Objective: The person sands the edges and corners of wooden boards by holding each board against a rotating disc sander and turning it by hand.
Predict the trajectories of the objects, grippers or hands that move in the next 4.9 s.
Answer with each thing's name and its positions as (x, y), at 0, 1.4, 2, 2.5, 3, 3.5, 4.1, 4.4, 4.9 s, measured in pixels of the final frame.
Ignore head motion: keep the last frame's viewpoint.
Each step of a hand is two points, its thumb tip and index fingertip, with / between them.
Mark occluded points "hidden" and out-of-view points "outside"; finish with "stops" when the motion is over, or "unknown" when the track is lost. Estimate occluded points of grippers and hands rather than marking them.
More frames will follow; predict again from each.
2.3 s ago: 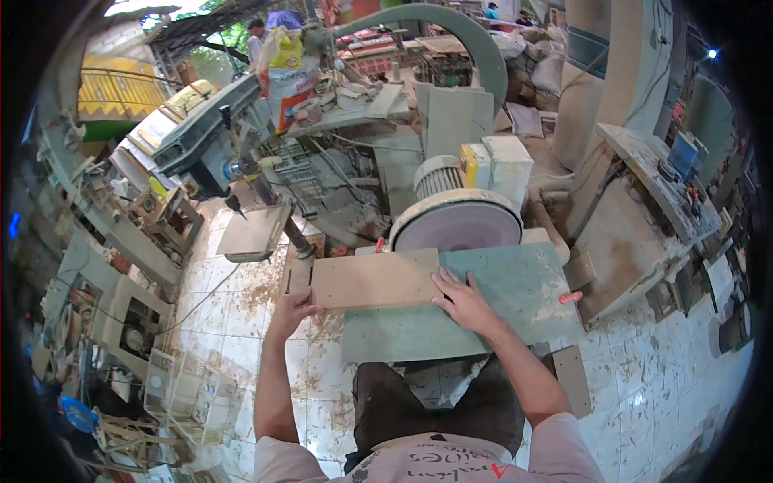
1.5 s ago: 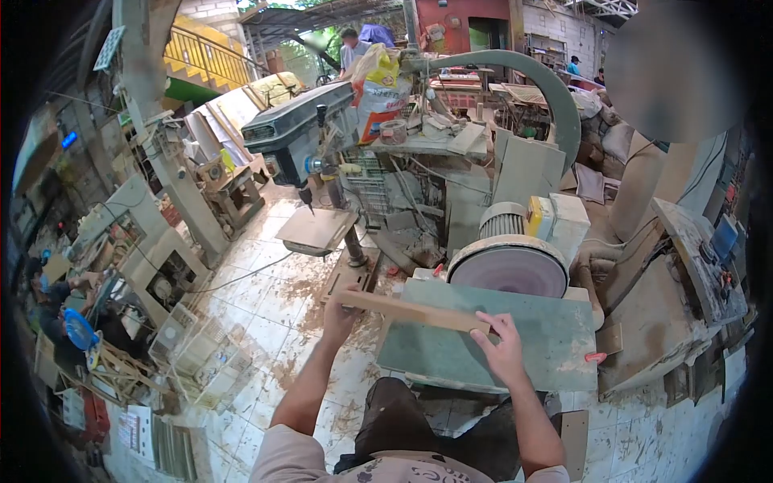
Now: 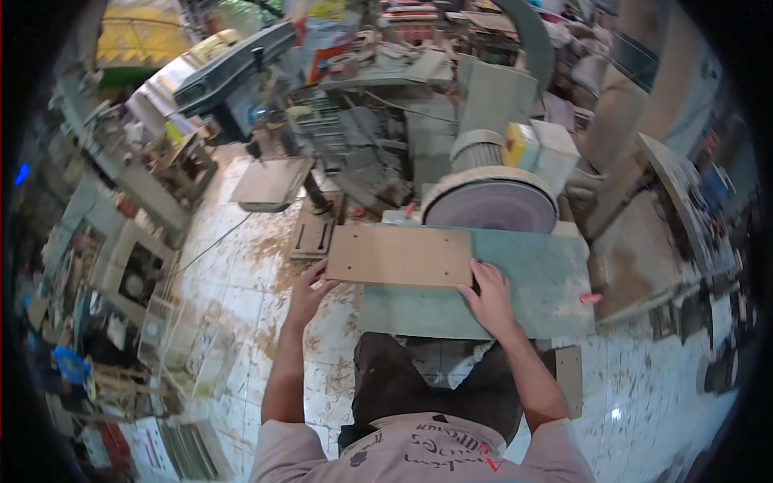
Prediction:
rectangular tan wooden board with drilled holes: (400, 256) (416, 246) (441, 248) (464, 249) (483, 252) (492, 252) (499, 252) (502, 253) (499, 226)
left hand: (336, 283)/(329, 260) (344, 271)/(336, 252) (371, 273)/(364, 250) (397, 276)/(392, 250) (423, 276)/(413, 256) (432, 277)/(423, 258) (443, 279)/(434, 262) (447, 279)/(437, 262) (439, 265)/(439, 247)
right hand: (462, 288)/(474, 260) (471, 279)/(485, 254) (498, 279)/(510, 254) (521, 280)/(531, 256) (540, 281)/(549, 257) (547, 282)/(556, 258) (557, 284)/(562, 261) (557, 280)/(557, 267) (516, 244)/(533, 214)

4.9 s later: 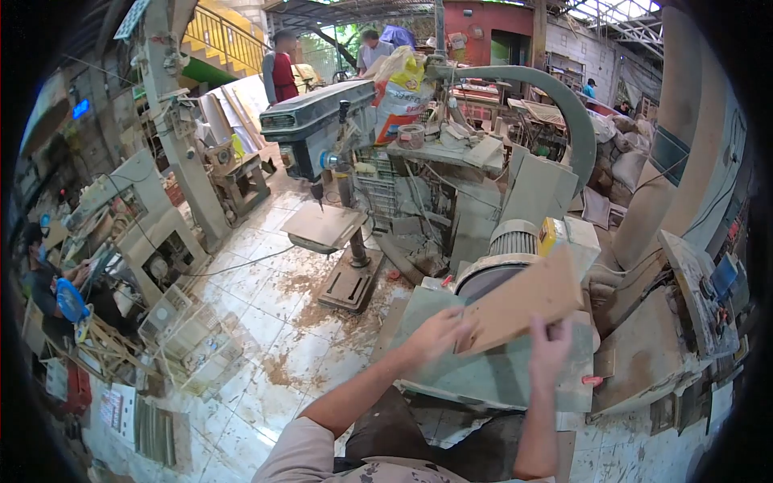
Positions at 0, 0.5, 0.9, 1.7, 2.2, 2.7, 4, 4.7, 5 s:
rectangular tan wooden board with drilled holes: (522, 303) (407, 303) (432, 313) (433, 310) (439, 310) (456, 315) (496, 324) (509, 327) (516, 329)
left hand: (466, 329)/(468, 315) (334, 286)/(346, 274) (378, 325)/(379, 300) (374, 317)/(371, 295) (378, 319)/(374, 296) (394, 323)/(390, 300) (438, 337)/(435, 311) (457, 342)/(455, 318) (465, 344)/(460, 321)
right hand: (533, 319)/(552, 296) (449, 352)/(459, 327) (471, 346)/(490, 325) (471, 343)/(490, 322) (477, 343)/(495, 323) (495, 348)/(512, 328) (537, 356)/(551, 335) (553, 359)/(565, 339) (559, 361)/(571, 340)

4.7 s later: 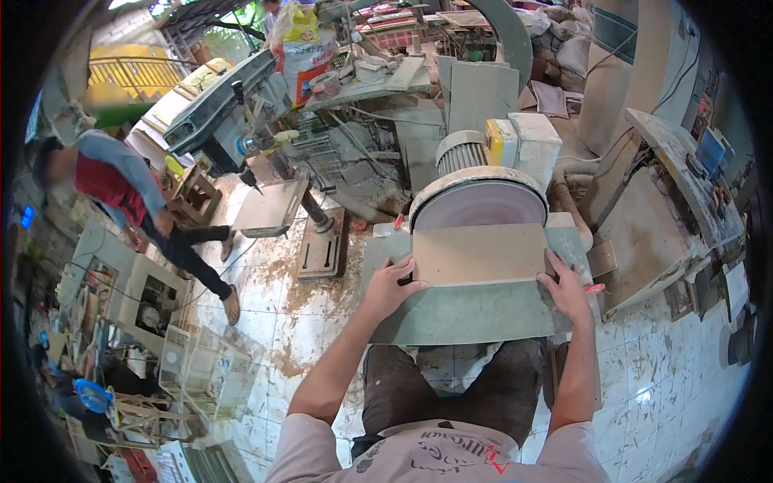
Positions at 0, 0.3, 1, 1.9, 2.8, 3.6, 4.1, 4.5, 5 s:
rectangular tan wooden board with drilled holes: (479, 254) (487, 254) (479, 254) (415, 258) (373, 268) (406, 298) (427, 326) (449, 313) (454, 299)
left hand: (426, 288)/(416, 261) (435, 287)/(423, 262) (427, 288)/(416, 261) (353, 288)/(345, 265) (314, 294)/(305, 275) (344, 275)/(338, 258) (394, 282)/(393, 270) (431, 272)/(415, 252) (434, 281)/(418, 256)
right hand: (541, 277)/(549, 250) (548, 277)/(556, 250) (543, 277)/(551, 250) (479, 282)/(484, 255) (443, 289)/(448, 263) (479, 347)/(483, 329) (450, 402)/(440, 391) (460, 383)/(471, 342) (467, 370)/(477, 326)

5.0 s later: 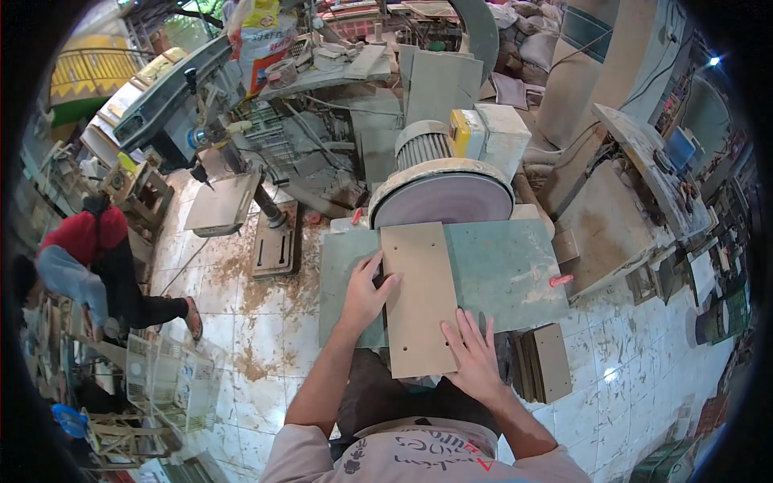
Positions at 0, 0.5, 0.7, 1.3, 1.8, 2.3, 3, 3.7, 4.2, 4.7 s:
rectangular tan wooden board with drilled holes: (420, 297) (418, 295) (418, 295) (419, 294) (423, 294) (429, 294) (437, 292) (447, 302) (439, 309) (435, 311)
left hand: (398, 279)/(379, 253) (397, 276)/(378, 253) (395, 276)/(379, 252) (394, 278)/(380, 250) (397, 280)/(382, 251) (401, 281)/(388, 252) (410, 282)/(400, 250) (404, 270)/(395, 248) (408, 280)/(393, 247) (403, 279)/(389, 247)
right hand: (439, 369)/(447, 324) (436, 364)/(444, 321) (435, 364)/(443, 322) (436, 364)/(444, 321) (442, 364)/(449, 321) (447, 362)/(456, 320) (461, 361)/(466, 318) (438, 387)/(445, 360) (425, 380)/(406, 368) (457, 389)/(472, 336)

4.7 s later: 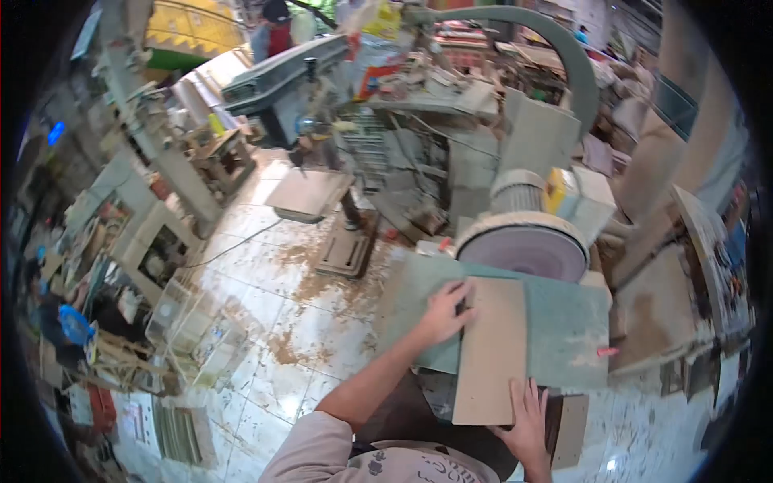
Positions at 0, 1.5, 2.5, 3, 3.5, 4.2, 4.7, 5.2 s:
rectangular tan wooden board with drilled holes: (493, 350) (483, 333) (484, 331) (490, 333) (498, 335) (506, 336) (511, 336) (516, 337)
left hand: (473, 313)/(468, 281) (471, 305)/(461, 278) (469, 305)/(460, 276) (477, 310)/(467, 280) (483, 314)/(473, 281) (490, 316)/(483, 283) (495, 316)/(488, 284) (501, 317)/(491, 285)
right hand: (487, 427)/(517, 382) (477, 401)/(506, 363) (478, 398)/(506, 362) unknown

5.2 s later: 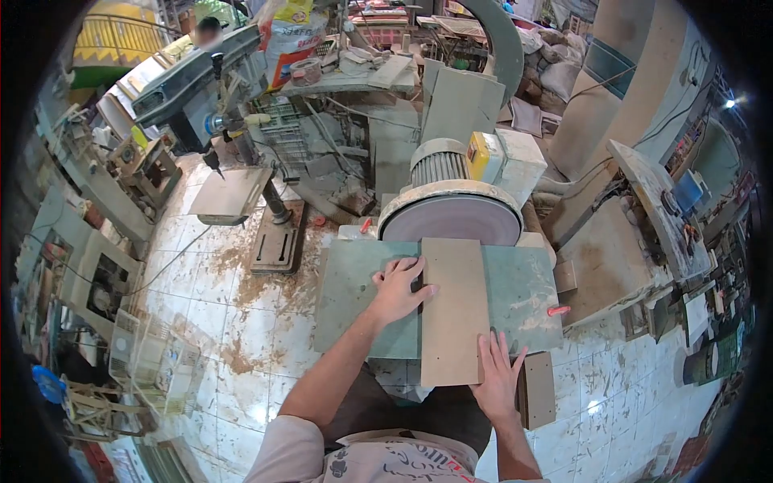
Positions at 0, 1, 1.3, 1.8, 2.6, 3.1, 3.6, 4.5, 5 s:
rectangular tan wooden board with drilled holes: (455, 310) (469, 333) (507, 309) (480, 362) (444, 334) (427, 324) (421, 314) stops
left hand: (436, 293)/(421, 261) (461, 324)/(464, 318) (460, 347)/(467, 316) (440, 357)/(460, 332) (404, 331)/(426, 321) (390, 335)/(415, 320) (397, 299)/(389, 273) stops
right hand: (467, 380)/(484, 337) (482, 403)/(498, 364) (469, 411)/(511, 352) (492, 368)/(509, 328) (456, 409)/(478, 357) (437, 391)/(452, 353) (428, 381)/(446, 342) (426, 376)/(446, 337) (433, 377)/(450, 336)

